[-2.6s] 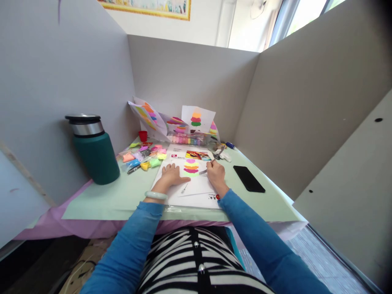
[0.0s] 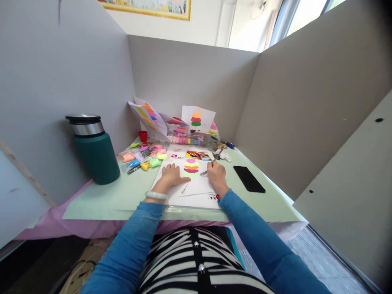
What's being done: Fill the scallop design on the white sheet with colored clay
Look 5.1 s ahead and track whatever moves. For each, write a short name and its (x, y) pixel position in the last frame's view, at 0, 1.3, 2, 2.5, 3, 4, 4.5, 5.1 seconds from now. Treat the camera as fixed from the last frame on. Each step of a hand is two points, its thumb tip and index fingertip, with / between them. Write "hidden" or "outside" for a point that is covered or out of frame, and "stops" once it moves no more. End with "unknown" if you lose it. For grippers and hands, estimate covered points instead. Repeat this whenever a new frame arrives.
right hand: (210, 163)/(208, 166) (202, 165)/(201, 170) (202, 165)/(200, 169) (207, 163)/(205, 166) stops

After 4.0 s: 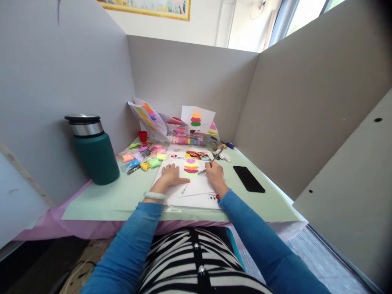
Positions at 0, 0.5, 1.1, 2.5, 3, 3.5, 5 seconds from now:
left hand: (190, 181)/(179, 170) (190, 181)/(179, 169) (190, 181)/(179, 169) (190, 181)/(179, 169) (190, 181)/(179, 170) (190, 181)/(179, 169) (191, 168)/(193, 166)

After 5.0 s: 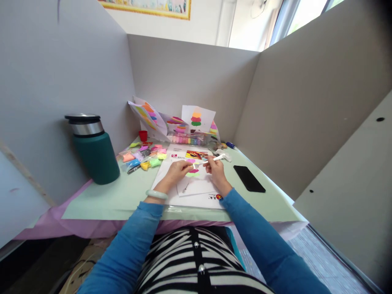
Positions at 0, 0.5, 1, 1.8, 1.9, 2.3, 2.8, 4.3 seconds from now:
metal clay sculpting tool: (210, 161) (197, 165) (210, 158) (207, 157) (204, 157) stops
left hand: (191, 167)/(193, 166) (171, 154)/(174, 154) (175, 162)/(177, 158) (182, 172)/(182, 170) stops
right hand: (208, 156)/(205, 158) (199, 164)/(200, 169) (209, 157)/(207, 163) (202, 156)/(199, 161) (198, 158)/(197, 163) (196, 159)/(195, 164) (194, 160)/(194, 165) (196, 162)/(194, 169)

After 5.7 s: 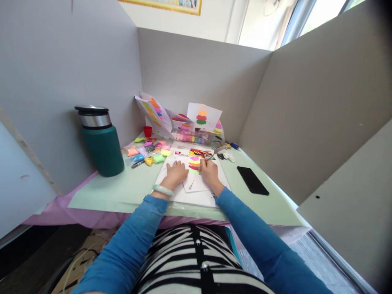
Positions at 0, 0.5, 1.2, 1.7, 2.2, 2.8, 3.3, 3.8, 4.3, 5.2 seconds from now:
metal clay sculpting tool: (211, 157) (209, 158) (207, 160) (214, 157) (197, 163) (211, 162) (228, 160) (219, 159) (215, 159) (215, 159)
left hand: (187, 169)/(186, 167) (187, 169)/(185, 168) (187, 169)/(185, 167) (187, 170)/(185, 167) (182, 151)/(183, 150) (189, 157)/(189, 157) (184, 169)/(184, 167) stops
right hand: (202, 160)/(200, 164) (200, 161)/(198, 166) (200, 162)/(199, 167) (207, 156)/(204, 165) (194, 164)/(198, 168) (199, 158)/(198, 158) (215, 154)/(216, 158) (213, 159)/(208, 164) (209, 160)/(204, 167) (210, 161)/(205, 166)

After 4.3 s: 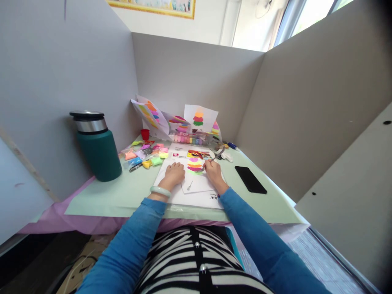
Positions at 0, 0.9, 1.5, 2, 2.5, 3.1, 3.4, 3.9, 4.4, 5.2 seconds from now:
metal clay sculpting tool: (213, 160) (213, 160) (213, 160) (214, 161) (204, 157) (189, 153) (185, 154) (178, 156) stops

